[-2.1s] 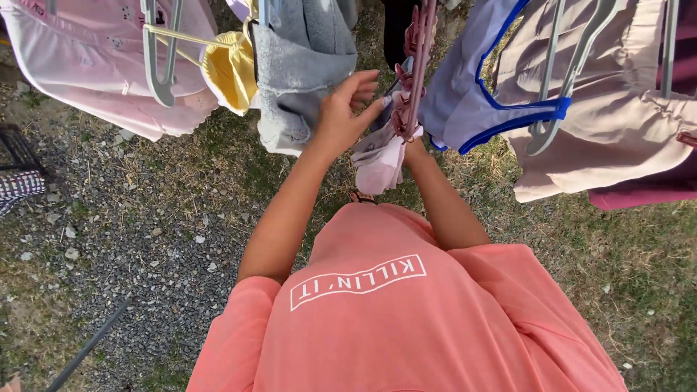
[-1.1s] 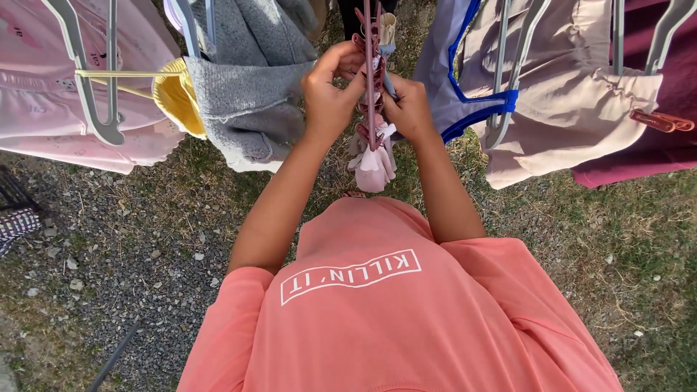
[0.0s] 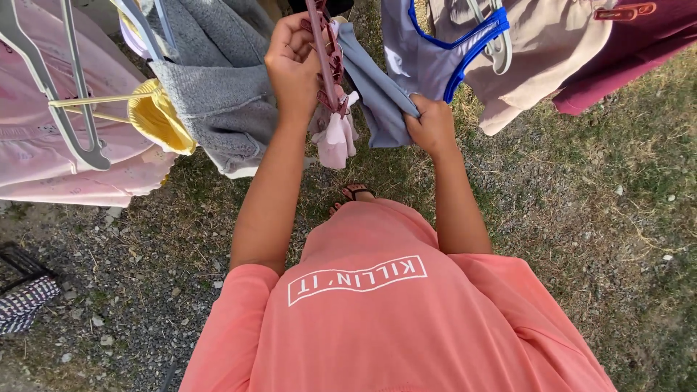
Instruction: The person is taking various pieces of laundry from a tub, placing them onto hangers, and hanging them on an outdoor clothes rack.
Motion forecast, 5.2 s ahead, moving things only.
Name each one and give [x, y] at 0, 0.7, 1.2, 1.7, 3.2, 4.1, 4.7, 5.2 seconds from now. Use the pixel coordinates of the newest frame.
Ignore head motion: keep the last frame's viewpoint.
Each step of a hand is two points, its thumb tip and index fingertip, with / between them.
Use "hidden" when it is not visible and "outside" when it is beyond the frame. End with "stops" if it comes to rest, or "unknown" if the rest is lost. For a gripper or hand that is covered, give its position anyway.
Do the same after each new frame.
maroon clip hanger: [326, 52] [303, 57] [338, 34] stops
blue-gray underwear: [379, 93] [346, 67] [338, 58] [365, 68] stops
gray knit top on hanger: [218, 98] [218, 98] [218, 98] [218, 98] [313, 91] [313, 59] stops
yellow and lilac bikini top on hanger: [160, 115] [160, 115] [160, 115] [160, 115] [160, 115] [174, 126] [203, 87] [192, 114]
pink patterned pajamas on hanger: [71, 120] [71, 120] [71, 120] [71, 120] [71, 120] [71, 120] [71, 120] [53, 143]
left hand: [325, 38]/[318, 19] [316, 51]/[310, 22] [309, 66]/[308, 51] [283, 130]/[280, 122] [277, 101]/[243, 36] [165, 95]/[139, 81] [154, 103]/[115, 76] [29, 165]/[11, 161]
right hand: [412, 113]/[412, 118] [344, 57]/[341, 53] [359, 86]/[359, 92] [368, 56]/[363, 56] outside [479, 7]/outside [230, 172]/[214, 173] [121, 264]/[95, 280]

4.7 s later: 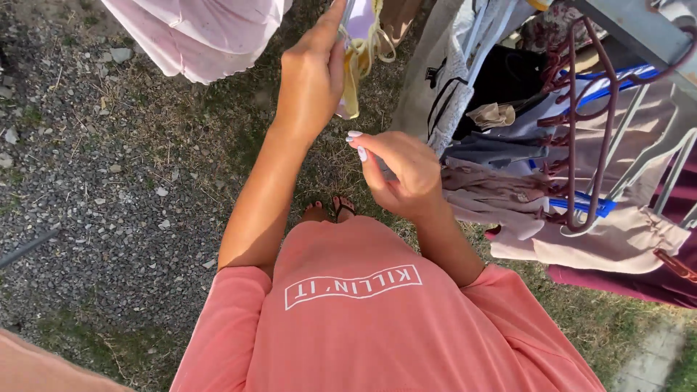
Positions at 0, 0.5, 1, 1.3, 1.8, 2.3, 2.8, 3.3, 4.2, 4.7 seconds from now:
yellow and lilac bikini top on hanger: [357, 49] [326, 59] stops
pink patterned pajamas on hanger: [202, 33] outside outside stops
left hand: [338, 39]/outside outside outside outside outside outside outside outside outside outside
right hand: [368, 150]/[356, 141] [188, 139]/[157, 135] outside outside outside outside outside outside outside outside

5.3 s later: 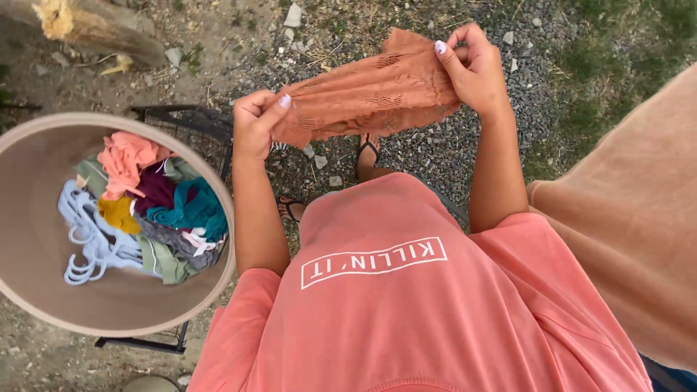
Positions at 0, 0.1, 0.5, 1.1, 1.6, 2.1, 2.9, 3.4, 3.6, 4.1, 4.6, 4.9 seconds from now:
rust lace underwear: [368, 93] [387, 80] outside outside outside outside outside outside outside outside outside outside
left hand: [285, 99]/[272, 117] [292, 65]/[289, 85] [386, 10]/outside outside outside outside outside outside outside outside outside outside
right hand: [440, 44]/[451, 51] [473, 39]/[485, 44] [543, 18]/[563, 11] outside outside outside outside outside outside outside outside outside

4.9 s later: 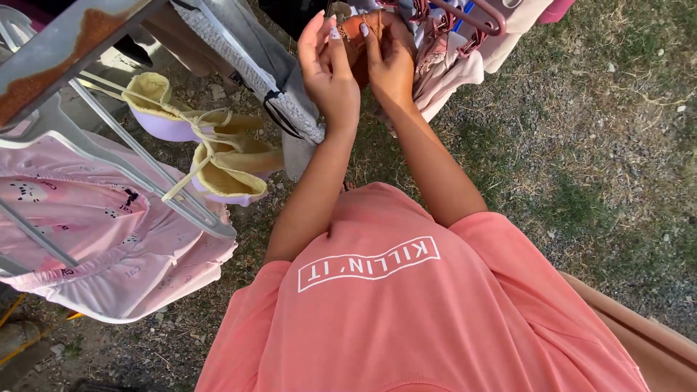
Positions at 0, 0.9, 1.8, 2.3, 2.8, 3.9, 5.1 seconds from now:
maroon clip hanger: [457, 16] [412, 2] [422, 16] outside [435, 2] hidden hidden
rust lace underwear: [357, 38] [391, 45] [374, 62] [368, 63] [362, 64] hidden hidden
left hand: [333, 40]/[321, 18] outside [365, 9]/outside [366, 2]/outside [347, 128]/[332, 105] outside outside
right hand: [369, 28]/[371, 18] [399, 22]/[403, 18] [386, 38]/[384, 22] [373, 34]/[388, 7] [356, 99]/[368, 80] outside outside

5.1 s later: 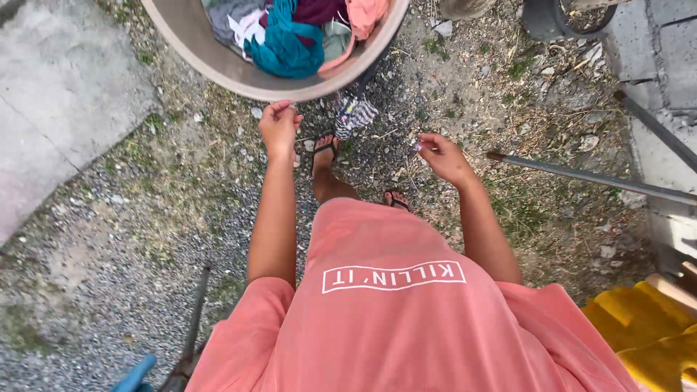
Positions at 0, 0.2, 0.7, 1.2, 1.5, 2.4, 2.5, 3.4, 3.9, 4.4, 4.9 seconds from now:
teal garment: [286, 44] [288, 37] [289, 32] [305, 36] [322, 47] outside outside outside outside outside outside
left hand: [293, 113]/[291, 106] [283, 51]/[277, 48] [289, 29]/[284, 34] [311, 49]/[310, 28] [298, 37]/[286, 32] outside outside outside outside outside outside
right hand: [417, 152]/[418, 138] [393, 127]/[393, 114] [370, 118]/[369, 103] [319, 62]/[333, 8] [395, 27]/[383, 12] [333, 14]/outside outside outside [384, 12]/outside [342, 34]/[361, 7] [324, 37]/[344, 25]

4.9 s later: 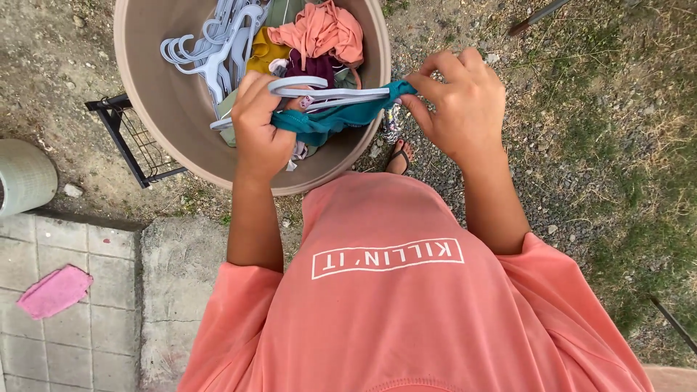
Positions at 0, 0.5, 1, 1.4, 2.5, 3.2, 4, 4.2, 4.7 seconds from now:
teal garment: [338, 115] [349, 105] [511, 158] [572, 223] outside outside outside outside outside
pale blue plastic hanger: [310, 98] [443, 45] [612, 169] [607, 217] outside outside outside outside outside
left hand: [296, 91]/[309, 87] [254, 69]/[244, 99] [417, 116]/[409, 109] [522, 168]/[536, 151] outside outside outside outside outside
right hand: [399, 93]/[407, 72] [500, 89]/[500, 83] [657, 227]/[653, 218] [651, 273]/[637, 265] outside outside outside outside outside

